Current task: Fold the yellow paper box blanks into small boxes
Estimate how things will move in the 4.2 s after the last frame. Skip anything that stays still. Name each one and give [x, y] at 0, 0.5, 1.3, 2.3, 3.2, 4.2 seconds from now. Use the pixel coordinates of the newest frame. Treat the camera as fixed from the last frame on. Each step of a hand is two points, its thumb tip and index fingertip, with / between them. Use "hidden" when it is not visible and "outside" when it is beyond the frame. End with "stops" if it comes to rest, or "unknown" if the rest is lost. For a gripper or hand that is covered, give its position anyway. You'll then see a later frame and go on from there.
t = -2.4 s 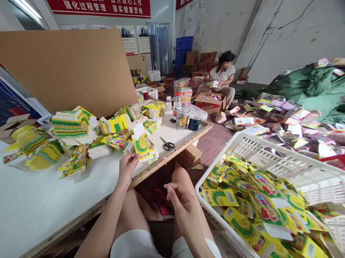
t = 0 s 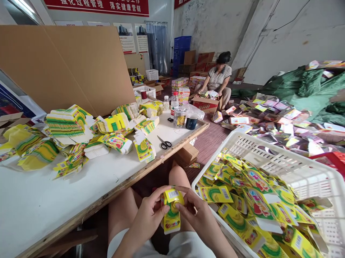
yellow paper box blank: [172, 210] [174, 214] [179, 212] [270, 208] stops
yellow paper box blank: [142, 147] [142, 147] [142, 147] [175, 188] [168, 197] [175, 211]
left hand: [170, 205]/[173, 187] [173, 211]/[178, 189] [175, 200]/[178, 188] [168, 198]/[174, 193] [167, 186]/[171, 186] [173, 206]/[168, 180]
right hand: [177, 200]/[174, 192] [175, 201]/[175, 191] [186, 195]/[181, 191] [184, 191]/[185, 187] [174, 197]/[171, 199] [185, 193]/[181, 185]

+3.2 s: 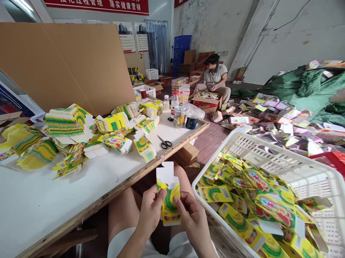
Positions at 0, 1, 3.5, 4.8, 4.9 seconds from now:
yellow paper box blank: [169, 197] [176, 212] hidden hidden hidden
yellow paper box blank: [142, 143] [142, 143] [140, 139] [170, 195] [168, 194]
left hand: [168, 186]/[172, 186] [174, 206]/[169, 179] [136, 144]/[137, 148] [171, 193]/[179, 188] [169, 189]/[177, 189]
right hand: [175, 197]/[172, 199] [186, 193]/[182, 185] [212, 186]/[211, 187] [180, 200]/[178, 195] [177, 199]/[176, 197]

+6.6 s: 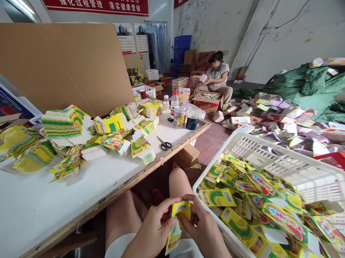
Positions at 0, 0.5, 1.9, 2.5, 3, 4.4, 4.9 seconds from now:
yellow paper box blank: [178, 224] [184, 232] hidden hidden hidden hidden hidden
yellow paper box blank: [139, 145] [139, 145] [172, 203] [175, 200] [178, 221] [215, 202] [229, 176]
left hand: [177, 219]/[181, 198] [186, 215]/[191, 205] [169, 207]/[181, 192] [169, 197]/[162, 179] [176, 219]/[171, 189] [168, 187]/[164, 169] [136, 149]/[135, 149]
right hand: [181, 213]/[181, 201] [187, 209]/[184, 203] [180, 204]/[177, 200] [180, 202]/[182, 189] [186, 201]/[182, 197] [207, 196]/[207, 195] [206, 195]/[205, 193]

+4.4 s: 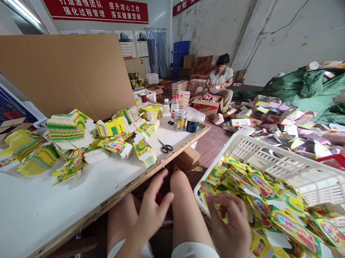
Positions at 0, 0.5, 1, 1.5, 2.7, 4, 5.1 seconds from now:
yellow paper box blank: [215, 203] [228, 178] stops
yellow paper box blank: [141, 146] [140, 146] [141, 147] [181, 185] [176, 209] [175, 219] [179, 220]
left hand: [169, 189]/[165, 171] [137, 152]/[136, 152] [139, 154]/[139, 155] [173, 202]/[173, 209] [174, 207]/[172, 192] [174, 212]/[176, 192] [180, 211]/[181, 194]
right hand: [207, 197]/[207, 196] [206, 196]/[205, 194] [196, 195]/[196, 193] [191, 194]/[191, 190] [184, 204]/[181, 190] [178, 204]/[180, 194] [181, 201]/[179, 196]

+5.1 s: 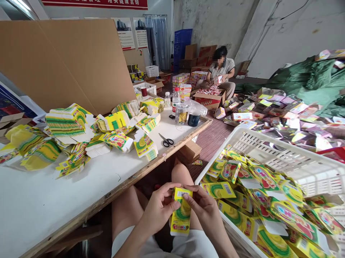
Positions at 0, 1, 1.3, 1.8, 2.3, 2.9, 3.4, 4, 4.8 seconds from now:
yellow paper box blank: [182, 211] [242, 212] stops
yellow paper box blank: [142, 143] [142, 146] [181, 180] [172, 189] [167, 188] [176, 196] [178, 211] [176, 208] [195, 188]
left hand: [183, 202]/[184, 186] [142, 155]/[140, 160] [177, 195]/[179, 195] [171, 198]/[179, 181] [166, 178]/[170, 177] [173, 197]/[169, 176] [178, 209]/[176, 182] [174, 204]/[177, 181] [174, 190]/[174, 175]
right hand: [183, 193]/[181, 188] [201, 187]/[199, 184] [186, 191]/[189, 185] [181, 196]/[179, 189] [175, 197]/[176, 199] [184, 194]/[183, 180] [189, 192]/[186, 183] [179, 197]/[180, 185] [198, 188]/[197, 187]

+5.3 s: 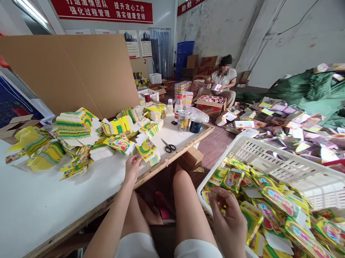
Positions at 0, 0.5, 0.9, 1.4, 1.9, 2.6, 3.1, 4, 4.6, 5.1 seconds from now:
yellow paper box blank: [146, 147] [182, 184] [176, 196] [176, 193] [180, 204] [183, 214] [181, 215] hidden hidden hidden
yellow paper box blank: hidden [147, 146] [147, 146] [147, 146] [147, 146] [147, 146] [147, 146] [147, 146] [146, 147] [175, 190]
left hand: [141, 152]/[142, 152] [176, 198]/[175, 201] [173, 204]/[175, 183] [177, 188]/[171, 182] [177, 203]/[175, 187] [181, 208]/[180, 192] [179, 207]/[179, 188] [151, 164]/[145, 158] [141, 150]/[143, 153] [174, 205]/[176, 192]
right hand: [210, 193]/[209, 192] [193, 192]/[195, 188] [186, 199]/[184, 195] [183, 200]/[183, 205] [189, 200]/[186, 189] [196, 200]/[186, 197] [183, 201]/[184, 191] unknown

